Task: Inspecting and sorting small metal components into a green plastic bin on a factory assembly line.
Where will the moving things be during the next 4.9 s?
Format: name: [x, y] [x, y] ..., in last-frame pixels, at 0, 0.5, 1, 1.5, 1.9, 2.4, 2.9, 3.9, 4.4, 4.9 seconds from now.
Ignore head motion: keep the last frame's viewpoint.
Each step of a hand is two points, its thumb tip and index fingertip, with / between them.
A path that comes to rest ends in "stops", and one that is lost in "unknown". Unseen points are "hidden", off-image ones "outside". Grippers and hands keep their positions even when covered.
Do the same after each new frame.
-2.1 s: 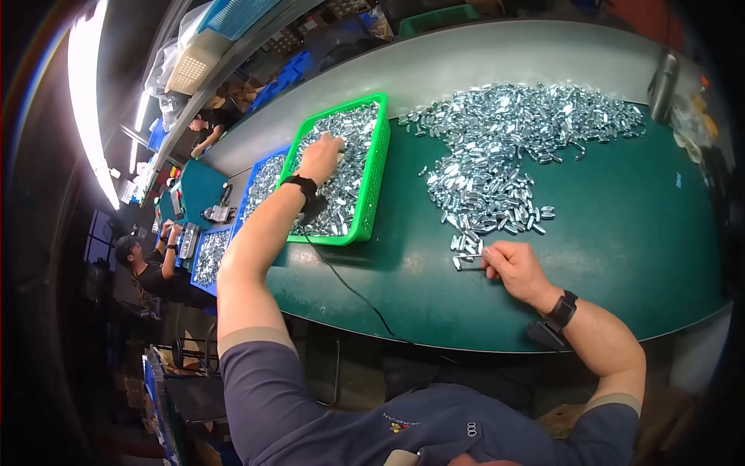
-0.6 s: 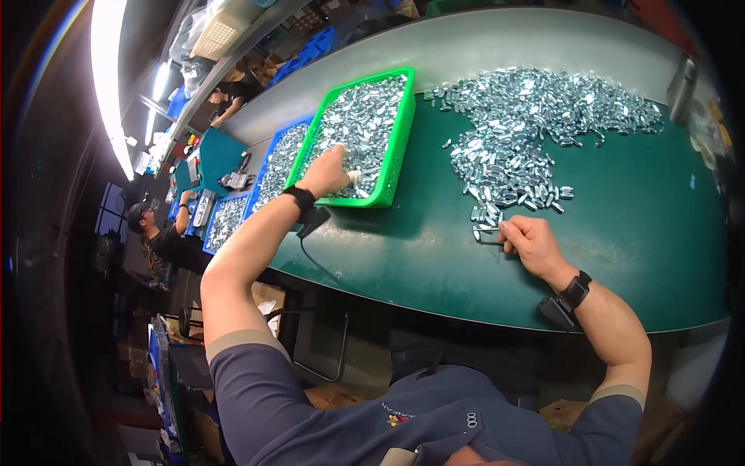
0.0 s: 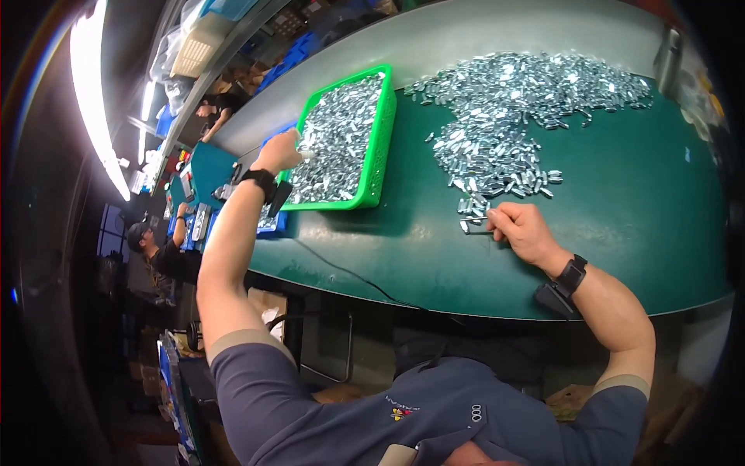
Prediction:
thin metal gauge rod: [482, 217] [480, 219] [484, 222] [471, 219] [482, 204] [474, 223] [481, 223] [483, 228] [479, 224] [483, 200]
small silver metal sleeve: hidden hidden hidden hidden hidden [453, 225] [464, 227] [476, 231] [465, 232] hidden
left hand: [309, 158]/[293, 139] [320, 169]/[303, 159] [367, 144]/[367, 119] [337, 140]/[336, 127] [440, 225]/[446, 212] [454, 231]/[449, 225] [463, 229]/[457, 222] [475, 236]/[471, 229] [462, 238]/[461, 232] [399, 196]/[395, 181]
right hand: [491, 212]/[493, 231] [489, 213]/[492, 231] [490, 215]/[493, 233] [480, 212]/[482, 230] [493, 199]/[492, 217] [486, 217]/[492, 232] [488, 220]/[492, 228] [484, 224]/[488, 230] [487, 215]/[490, 224] [493, 195]/[493, 207]

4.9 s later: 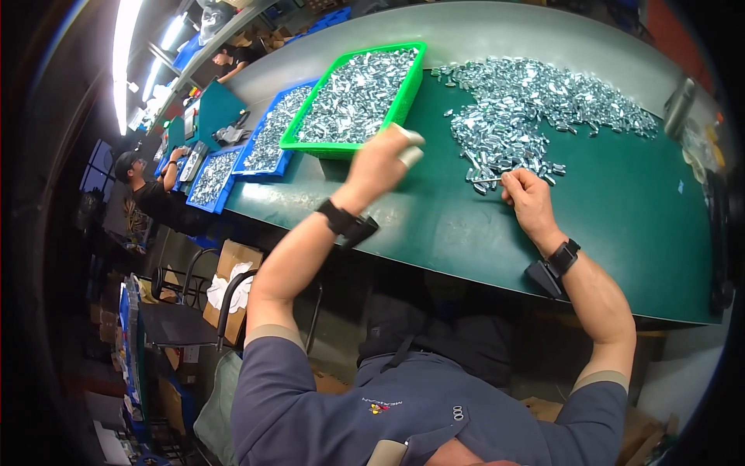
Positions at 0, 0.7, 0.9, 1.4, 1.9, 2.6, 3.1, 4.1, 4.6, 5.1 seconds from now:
small silver metal sleeve: hidden [462, 185] [471, 190] [480, 186] hidden hidden hidden hidden hidden hidden
left hand: [417, 154]/[417, 139] [455, 189]/[457, 181] [465, 195]/[465, 189] [474, 190]/[474, 182] [415, 133]/[415, 120] [460, 172]/[461, 165] [466, 193]/[464, 186] [391, 124]/[386, 111] [459, 184]/[463, 171] [456, 181]/[452, 173]
right hand: [504, 175]/[501, 187] [500, 179]/[498, 188] [501, 179]/[499, 189] [492, 187]/[494, 206] [510, 169]/[504, 187] [496, 181]/[495, 198] [494, 184]/[492, 200] [516, 167]/[507, 186] [496, 180]/[495, 199] [495, 181]/[494, 198]

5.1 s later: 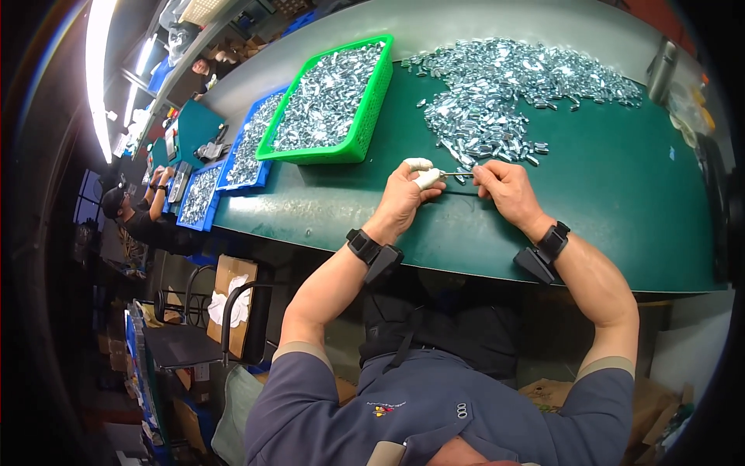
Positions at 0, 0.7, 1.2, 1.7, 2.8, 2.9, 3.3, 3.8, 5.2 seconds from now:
thin metal gauge rod: [463, 174] [477, 177] [478, 187] [475, 152] [463, 188] [465, 186] [467, 186] [486, 153] [471, 178]
small silver metal sleeve: [441, 174] [463, 178] [470, 187] hidden hidden hidden hidden hidden hidden
left hand: [436, 172]/[431, 164] [457, 178]/[459, 175] [468, 188]/[468, 185] [341, 122]/[335, 113] [450, 197]/[446, 190] [452, 195]/[448, 188] [462, 191]/[457, 186] [359, 123]/[354, 115] [458, 183]/[458, 175]
right hand: [476, 167]/[476, 185] [482, 173]/[488, 194] [476, 182]/[481, 199] [488, 151]/[481, 168] [469, 181]/[475, 198] [471, 177]/[477, 197] [467, 176]/[473, 200] [499, 145]/[492, 168] [473, 173]/[475, 193]

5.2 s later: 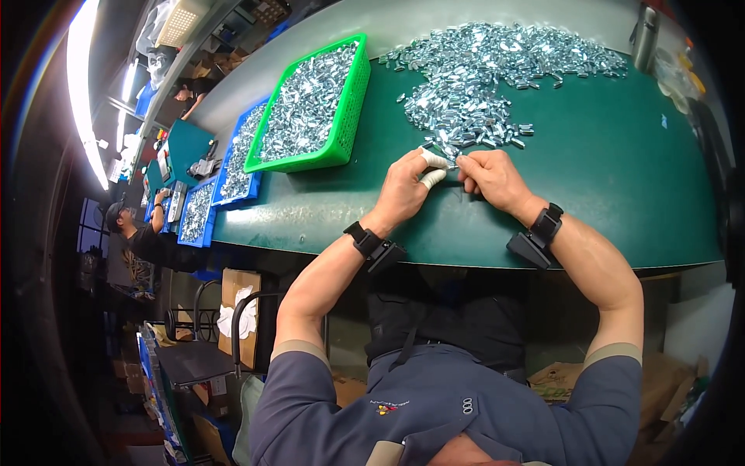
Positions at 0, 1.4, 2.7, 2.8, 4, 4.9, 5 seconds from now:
thin metal gauge rod: [455, 168] [452, 162] [469, 148] [468, 148] [451, 174] [444, 187] [445, 184]
left hand: [442, 174]/[442, 166] [432, 165]/[430, 157] [383, 112]/[387, 96] [393, 110]/[396, 93] [394, 192]/[390, 176] [417, 200]/[414, 189] [418, 200]/[415, 189]
right hand: [456, 163]/[460, 182] [460, 154]/[463, 172] [478, 143]/[477, 166] [477, 143]/[477, 165] [463, 166]/[466, 185] [456, 178]/[460, 194] [457, 177]/[459, 192]

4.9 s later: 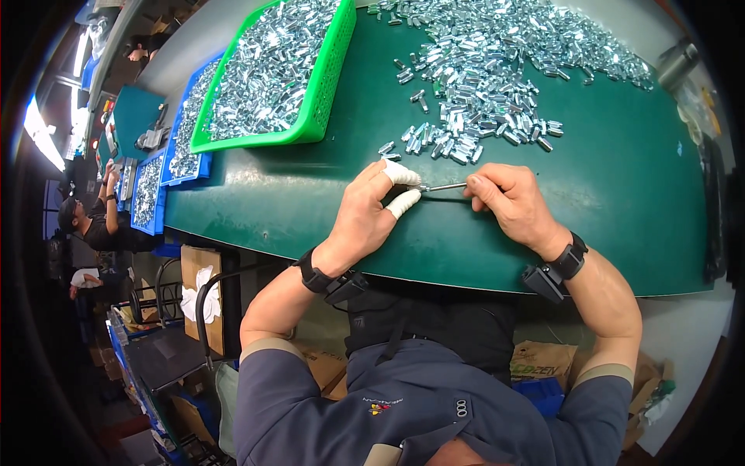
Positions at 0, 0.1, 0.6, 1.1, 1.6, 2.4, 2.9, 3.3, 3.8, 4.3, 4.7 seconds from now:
thin metal gauge rod: [453, 186] [454, 183] [455, 188] [454, 215] [462, 198] [443, 177] [442, 186] [446, 200] [447, 189] [458, 164] [448, 183]
small silver metal sleeve: [423, 188] [424, 187] [427, 192] [443, 214] [418, 198] hidden hidden hidden hidden hidden hidden
small silver metal sleeve: hidden hidden hidden hidden hidden [404, 174] [422, 184] [436, 201] [426, 195] hidden hidden
left hand: [414, 196]/[413, 184] [415, 196]/[414, 184] [423, 200]/[420, 188] [441, 222]/[439, 209] [411, 202]/[405, 190] [397, 179]/[399, 168] [419, 191]/[419, 180] [434, 207]/[432, 198] [421, 200]/[419, 191] [382, 160]/[377, 142] [422, 190]/[422, 179]
right hand: [471, 179]/[470, 196] [473, 178]/[470, 194] [472, 186]/[470, 193] [464, 212]/[466, 218] [478, 195]/[478, 212] [461, 177]/[460, 194] [457, 185]/[455, 196] [455, 189]/[460, 205] [466, 175]/[467, 200] [478, 157]/[474, 182] [467, 177]/[468, 194]

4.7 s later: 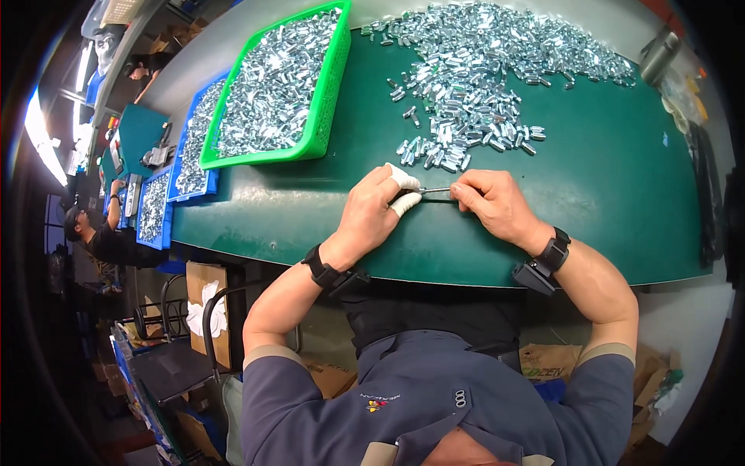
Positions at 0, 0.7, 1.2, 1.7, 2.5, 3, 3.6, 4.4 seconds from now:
thin metal gauge rod: [440, 190] [455, 164] [447, 171] [446, 180] [450, 180] [445, 177] [445, 169] [449, 175]
small silver metal sleeve: hidden hidden [400, 161] [431, 180] [443, 180] [429, 176] hidden hidden
small silver metal sleeve: hidden hidden hidden hidden hidden hidden [402, 161] [428, 175]
left hand: [417, 198]/[416, 188] [344, 140]/[340, 124] [397, 165]/[391, 151] [428, 187]/[425, 174] [442, 185]/[438, 174] [426, 179]/[423, 169] [392, 169]/[401, 154] [421, 178]/[422, 169]
right hand: [457, 184]/[459, 199] [472, 161]/[468, 187] [464, 166]/[463, 191] [457, 175]/[458, 197] [457, 174]/[460, 202] [460, 169]/[459, 196] stops

